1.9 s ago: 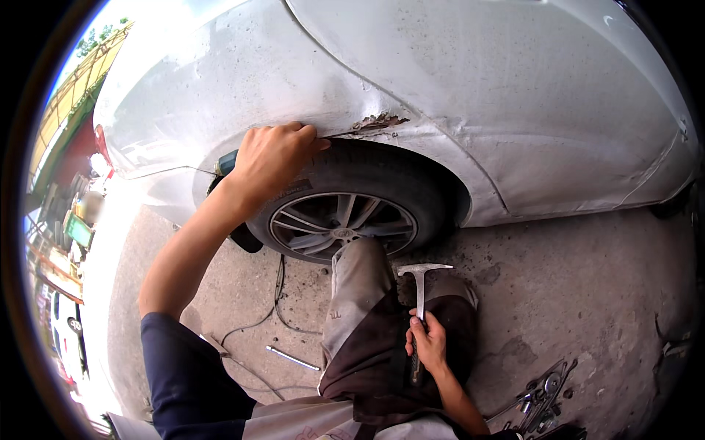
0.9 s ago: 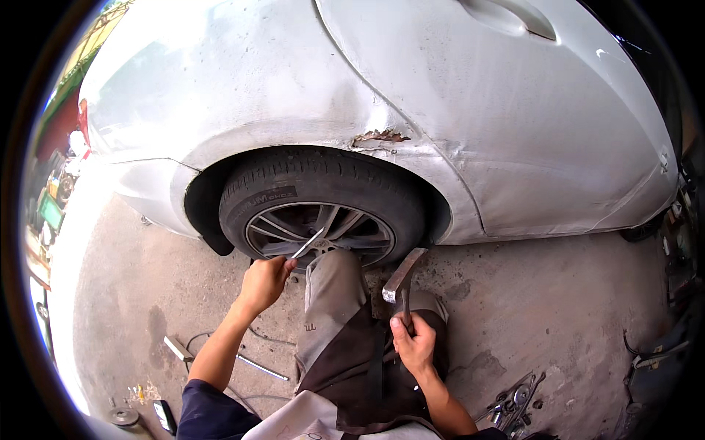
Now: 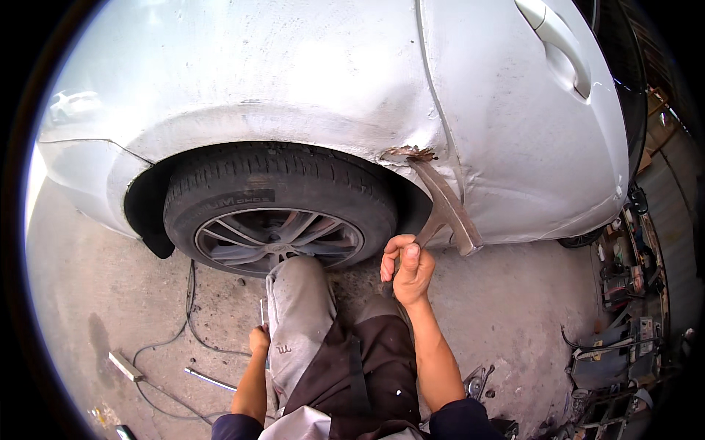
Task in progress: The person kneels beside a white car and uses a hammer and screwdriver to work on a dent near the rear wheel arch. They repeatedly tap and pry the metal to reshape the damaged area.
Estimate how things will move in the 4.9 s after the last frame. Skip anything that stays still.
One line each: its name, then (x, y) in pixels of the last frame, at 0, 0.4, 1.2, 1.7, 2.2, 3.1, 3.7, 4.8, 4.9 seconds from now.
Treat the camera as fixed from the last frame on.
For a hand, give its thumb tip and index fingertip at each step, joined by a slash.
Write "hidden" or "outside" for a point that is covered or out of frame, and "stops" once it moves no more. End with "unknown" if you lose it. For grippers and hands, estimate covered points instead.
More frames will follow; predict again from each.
steel body hammer: (430, 228) (448, 222) (454, 247) (423, 365) (395, 353) (502, 338) (470, 341) (444, 343) (443, 342)
green-handled screwdriver: (263, 330) (268, 327) (263, 332) (234, 402) (261, 389) (536, 274) (518, 209) (430, 175) (431, 142)
left hand: (265, 324)/(264, 329) (273, 324)/(274, 324) (267, 323)/(273, 327) (242, 410)/(223, 395) (251, 422)/(237, 406) (493, 301)/(481, 403) (518, 162)/(453, 208) (376, 155)/(343, 174) (382, 67)/(350, 85)
right hand: (409, 245)/(388, 250) (433, 246)/(410, 273) (443, 267)/(418, 266) (406, 410)/(384, 404) (390, 373)/(381, 379) (503, 366)/(503, 348) (467, 363)/(465, 353) (446, 364)/(444, 359) (443, 361)/(442, 356)

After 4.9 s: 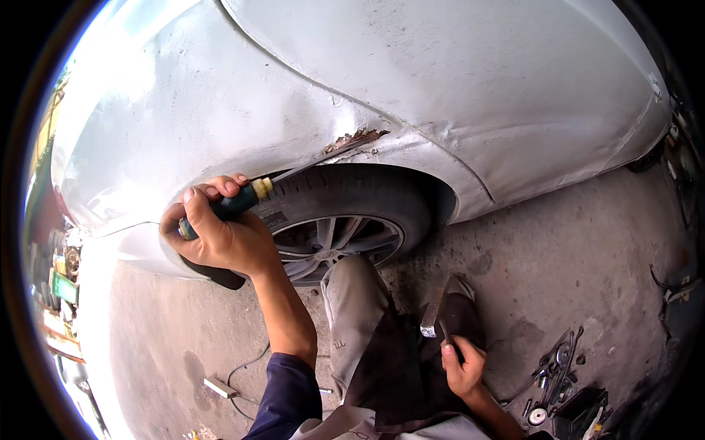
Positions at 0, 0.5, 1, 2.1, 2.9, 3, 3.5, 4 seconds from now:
steel body hammer: (445, 329) (428, 330) (86, 309) hidden hidden hidden hidden (127, 302)
green-handled screwdriver: (266, 186) (243, 202) (199, 253) (218, 245) (225, 239) (224, 239) (229, 231) (231, 237)
left hand: (187, 192)/(185, 206) (166, 197)/(161, 205) (182, 214)/(181, 213) (185, 213)/(196, 216) (188, 212)/(198, 212) (190, 208)/(200, 215) (200, 206)/(210, 210) (198, 208)/(214, 207)
right hand: (443, 349)/(447, 343) (432, 353)/(438, 344) (123, 306)/(106, 288) unknown

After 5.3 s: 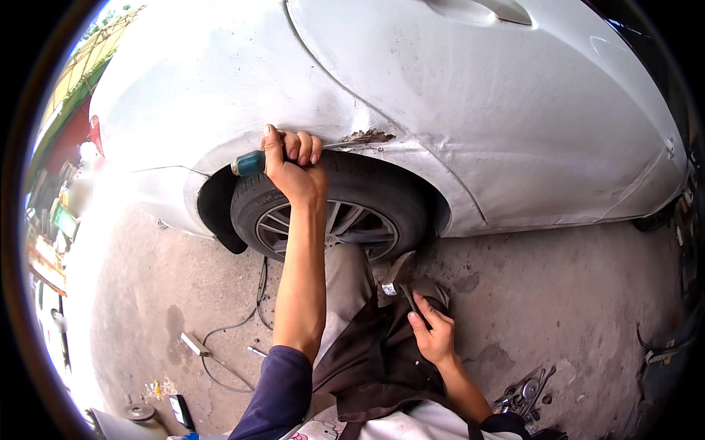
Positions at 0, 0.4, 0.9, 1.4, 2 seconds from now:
steel body hammer: (409, 297) (426, 329) (454, 302) (380, 250) (162, 281)
green-handled screwdriver: (306, 152) (307, 186) (336, 162) (289, 150) (234, 181)
left hand: (262, 129)/(280, 137) (262, 158)/(278, 177) (284, 139)/(303, 156) (249, 130)/(270, 136) (209, 162)/(229, 165)
right hand: (412, 315)/(417, 295) (425, 347)/(430, 328) (451, 320)/(456, 302) (389, 277)/(391, 238) (174, 305)/(180, 285)

